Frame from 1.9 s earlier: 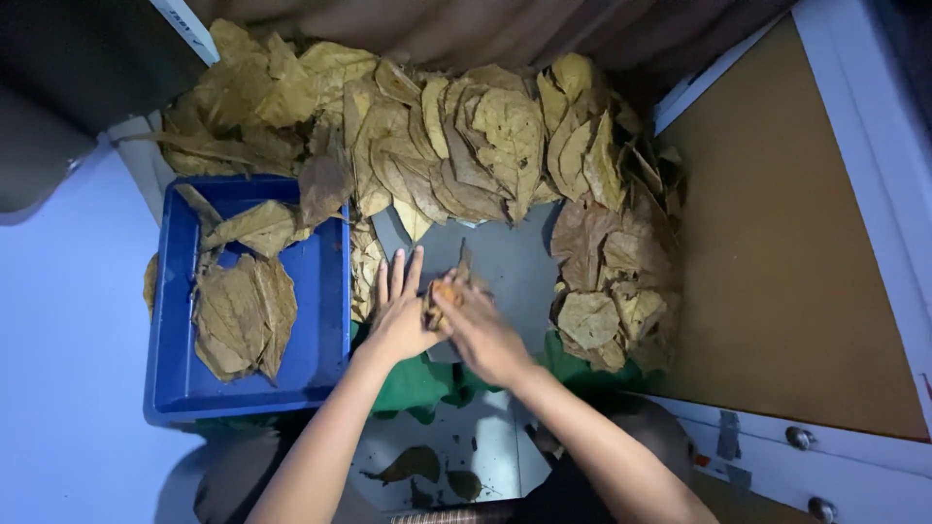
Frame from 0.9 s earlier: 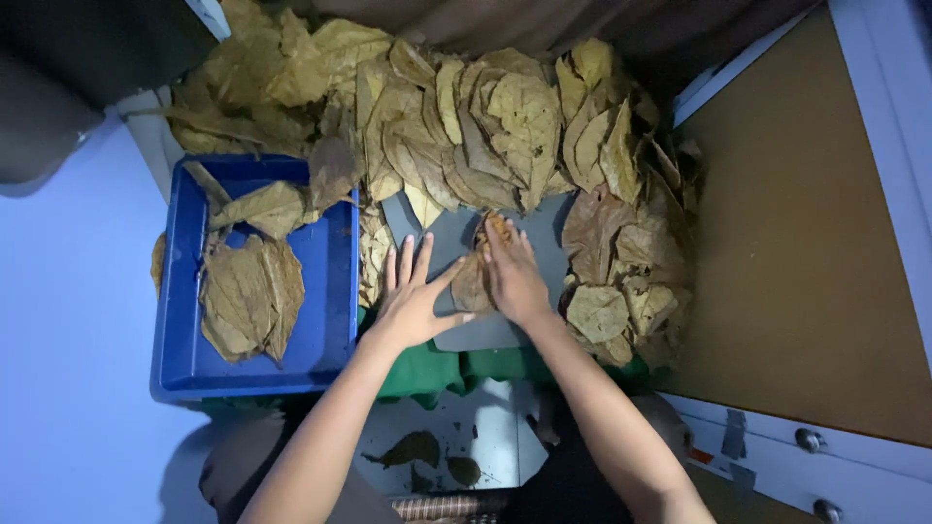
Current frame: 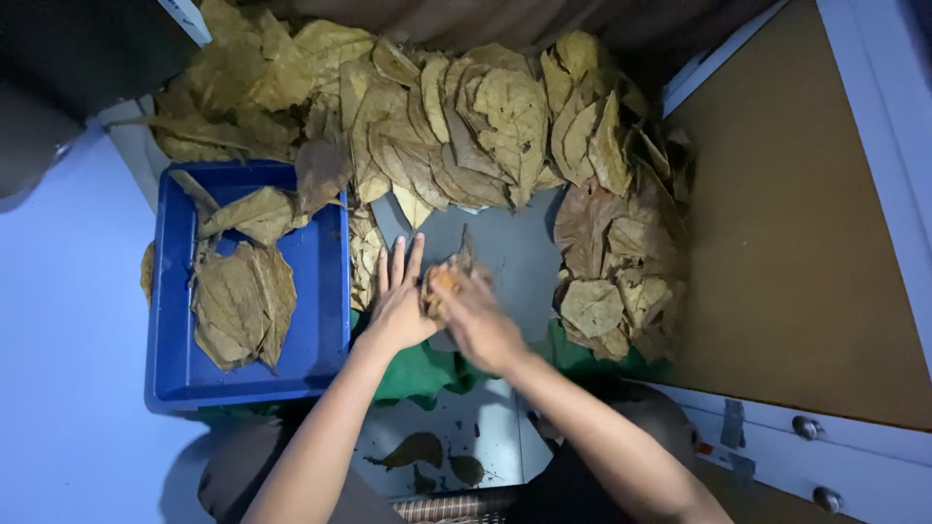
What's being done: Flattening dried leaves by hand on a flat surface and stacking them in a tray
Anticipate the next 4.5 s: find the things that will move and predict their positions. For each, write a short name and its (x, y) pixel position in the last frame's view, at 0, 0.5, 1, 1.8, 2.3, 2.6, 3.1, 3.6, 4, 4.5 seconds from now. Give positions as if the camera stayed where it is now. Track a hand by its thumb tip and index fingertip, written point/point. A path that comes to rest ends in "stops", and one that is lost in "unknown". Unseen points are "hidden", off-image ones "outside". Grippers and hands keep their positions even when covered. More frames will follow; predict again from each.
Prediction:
small brown dried leaf: (465, 268) (465, 284) (463, 284) (465, 283) (466, 283) (471, 268) (462, 285) (468, 280) (458, 286) (469, 269)
crumpled orange rag: (441, 285) (488, 232) (480, 234) (489, 232) (488, 228) (449, 286) (474, 251) (495, 234) (465, 259) (445, 282)
right hand: (449, 314)/(433, 275) (484, 259)/(481, 223) (477, 264)/(468, 227) (486, 262)/(481, 223) (486, 258)/(482, 222) (454, 312)/(440, 278) (473, 281)/(464, 240) (491, 260)/(490, 225) (460, 286)/(454, 250) (448, 312)/(437, 275)

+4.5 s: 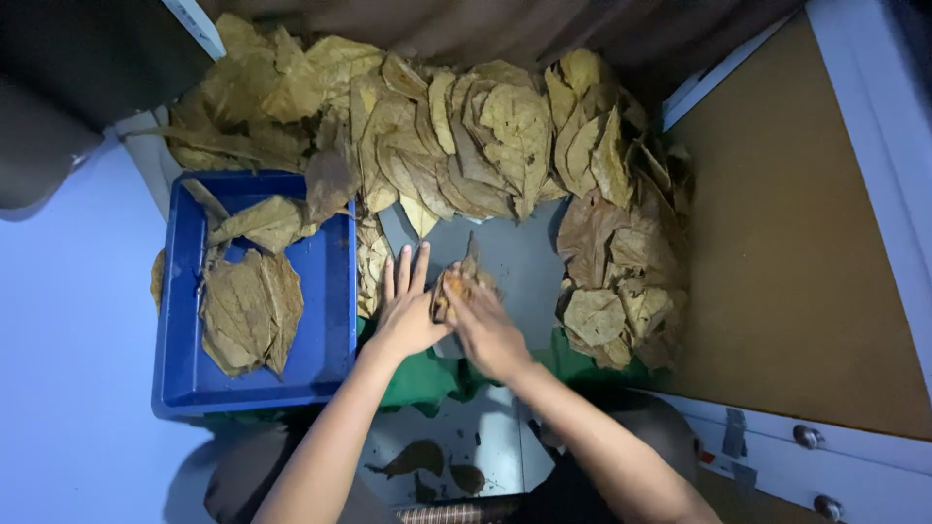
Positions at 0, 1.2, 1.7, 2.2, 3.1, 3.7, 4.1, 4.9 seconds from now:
small brown dried leaf: (473, 277) (474, 270) (464, 293) (472, 288) (469, 289) (468, 288) (468, 295) (468, 273)
crumpled orange rag: (450, 290) (460, 288) (474, 272) (496, 238) (514, 237) (515, 237) (525, 248) (527, 251)
left hand: (461, 321)/(452, 275) (467, 320)/(455, 273) (472, 318)/(457, 265) (473, 319)/(459, 265) (465, 321)/(463, 271) (467, 320)/(462, 267) (469, 329)/(465, 270) (464, 305)/(453, 314)
right hand: (453, 319)/(442, 282) (462, 314)/(448, 275) (483, 308)/(472, 263) (496, 274)/(489, 230) (498, 286)/(493, 243) (496, 294)/(496, 245) (494, 291)/(473, 255) (459, 278)/(485, 300)

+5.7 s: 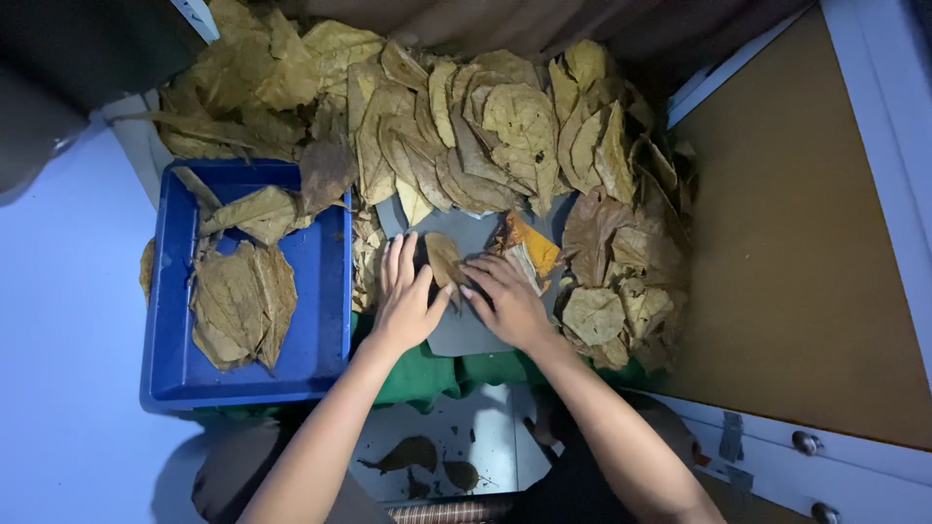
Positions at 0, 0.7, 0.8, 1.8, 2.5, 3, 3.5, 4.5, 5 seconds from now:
small brown dried leaf: (444, 262) (456, 268) (456, 267) (461, 282) (457, 292) (466, 285) (458, 292) (471, 272) (462, 286)
crumpled orange rag: (526, 247) (515, 236) (513, 236) (480, 247) (463, 274) (481, 243) (462, 255) (446, 294) (481, 253)
left hand: (449, 286)/(428, 274) (442, 284)/(442, 262) (449, 291)/(445, 261) (461, 313)/(447, 262) (460, 316)/(440, 276) (461, 324)/(437, 277) (462, 325)/(435, 279) (462, 326)/(442, 288) (460, 322)/(445, 283)
right hand: (467, 289)/(460, 268) (498, 265)/(507, 230) (502, 263)/(519, 227) (486, 264)/(486, 229) (470, 298)/(454, 269) (492, 270)/(477, 239) (473, 283)/(453, 251) (452, 317)/(436, 287) (493, 283)/(478, 248)

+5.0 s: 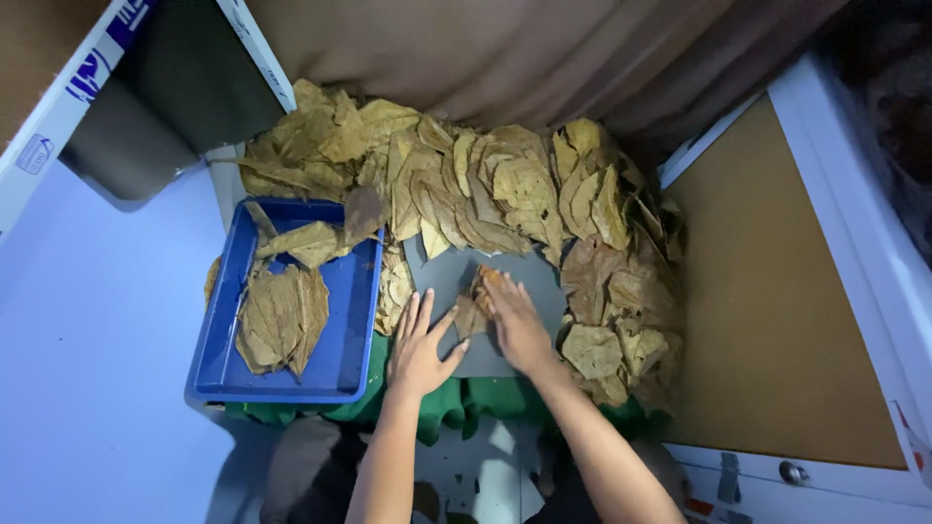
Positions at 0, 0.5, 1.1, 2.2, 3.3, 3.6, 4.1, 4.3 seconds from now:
crumpled orange rag: (488, 284) (481, 278) (477, 278) (456, 315) (463, 299) (472, 284) (459, 318) (482, 277)
right hand: (497, 312)/(486, 279) (488, 306)/(478, 274) (491, 308)/(472, 272) (471, 338)/(452, 304) (467, 326)/(460, 295) (482, 313)/(467, 279) (471, 343)/(454, 312) (496, 308)/(481, 274)

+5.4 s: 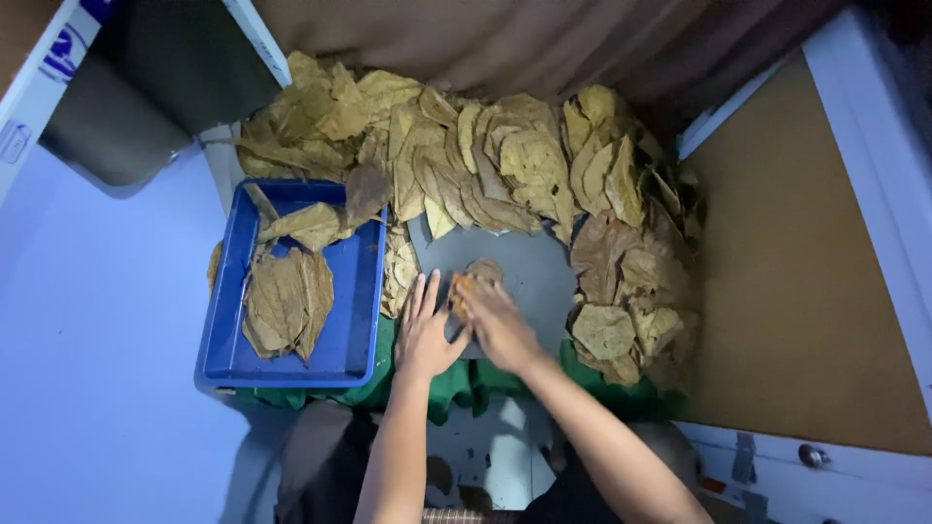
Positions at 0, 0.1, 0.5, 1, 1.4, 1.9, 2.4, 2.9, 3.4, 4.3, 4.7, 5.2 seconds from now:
small brown dried leaf: (484, 277) (469, 297) (482, 279) (472, 297) (473, 293) (474, 286) (482, 279) (471, 294) (475, 289) (482, 274) (476, 286) (469, 290)
crumpled orange rag: (462, 293) (471, 267) (452, 304) (483, 268) (484, 253) (464, 280) (455, 304) (479, 261) (495, 250) (455, 290) (499, 248) (471, 266)
right hand: (470, 313)/(455, 283) (482, 293)/(466, 261) (459, 330)/(445, 299) (490, 296)/(480, 261) (490, 278)/(481, 248) (471, 298)/(455, 269) (465, 330)/(450, 302) (492, 295)/(472, 257) (500, 277)/(489, 245) (465, 316)/(447, 283) (503, 276)/(495, 244) (473, 293)/(465, 257)

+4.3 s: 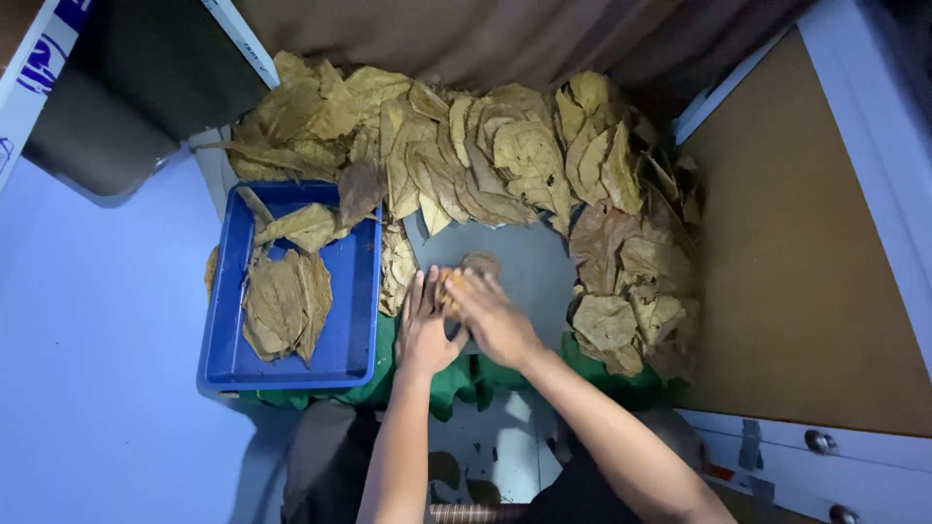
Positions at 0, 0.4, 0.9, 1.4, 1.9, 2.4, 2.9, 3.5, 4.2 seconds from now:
small brown dried leaf: (481, 269) (475, 282) (467, 287) (478, 269) (477, 273) (470, 285) stops
crumpled orange rag: (453, 287) (497, 243) (469, 262) (458, 288) (447, 302) (490, 241) (479, 249) stops
right hand: (464, 312)/(445, 280) (502, 271)/(493, 239) (471, 289)/(463, 254) (463, 314)/(452, 279) (455, 321)/(440, 287) (491, 268)/(489, 234) (484, 278)/(475, 243) (477, 280)/(471, 245) (480, 283)/(466, 244)

